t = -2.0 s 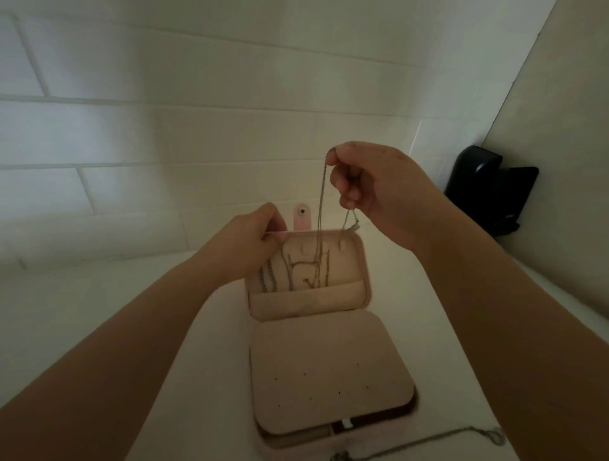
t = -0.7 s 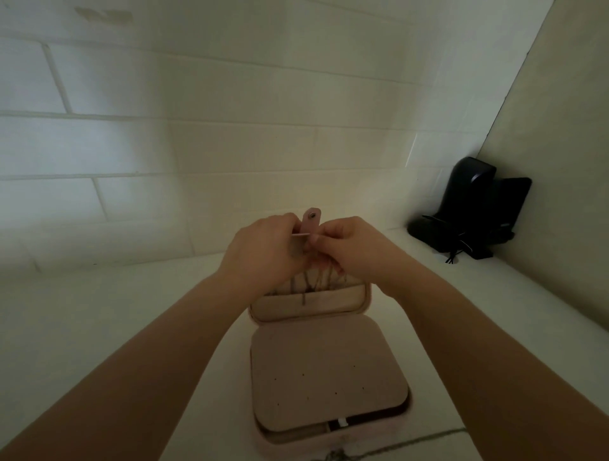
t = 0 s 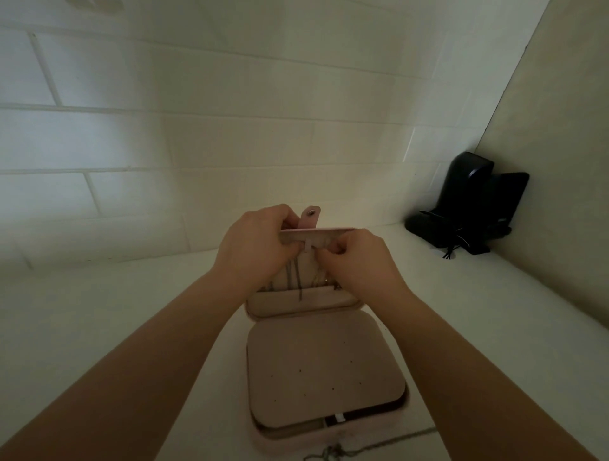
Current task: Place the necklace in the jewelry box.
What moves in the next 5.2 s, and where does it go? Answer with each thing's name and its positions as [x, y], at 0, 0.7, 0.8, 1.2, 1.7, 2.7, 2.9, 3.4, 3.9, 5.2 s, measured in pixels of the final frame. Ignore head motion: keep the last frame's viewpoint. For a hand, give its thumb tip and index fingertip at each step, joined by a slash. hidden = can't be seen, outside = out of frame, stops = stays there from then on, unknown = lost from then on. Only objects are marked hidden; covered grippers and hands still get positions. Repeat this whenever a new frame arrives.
silver heart pendant necklace: [390, 441] [390, 441] [390, 441] [390, 441] [390, 441] outside outside outside hidden [336, 233]
left hand: [305, 236]/[301, 226] [311, 280]/[296, 227] [308, 281]/[292, 231] [309, 282]/[297, 224] [311, 292]/[294, 229] outside/[468, 418] outside/[466, 454] outside [423, 394]/[403, 403] [322, 250]/[335, 261]
right hand: [320, 248]/[332, 269] [315, 254]/[315, 246] [309, 247]/[305, 239] [309, 261]/[307, 255] [354, 265]/[342, 261] [460, 442]/[450, 435] [480, 456]/outside outside outside/[429, 404] [336, 213]/[326, 232]

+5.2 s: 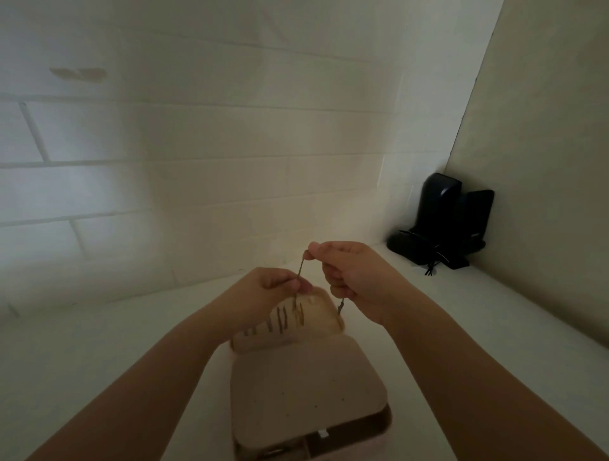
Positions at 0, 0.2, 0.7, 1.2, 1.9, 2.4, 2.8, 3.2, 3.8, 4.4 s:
silver heart pendant necklace: [302, 267] [310, 267] [317, 268] [320, 285] [322, 288] [325, 286] [331, 283] [322, 285] [324, 287] [330, 292]
left hand: [301, 279]/[314, 288] [289, 279]/[300, 273] [277, 275]/[282, 279] [314, 261]/[309, 248] [321, 255]/[300, 249] [321, 263]/[300, 250] [324, 297]/[299, 253] [323, 311]/[298, 254] [321, 306]/[299, 256] [243, 253]/[256, 260]
right hand: [310, 244]/[302, 262] [312, 243]/[302, 256] [321, 244]/[315, 255] [319, 251]/[316, 267] [331, 256]/[325, 270] [336, 272]/[342, 287] [345, 331]/[344, 328] [333, 278]/[326, 268] [340, 288]/[323, 291] [359, 263]/[343, 261]

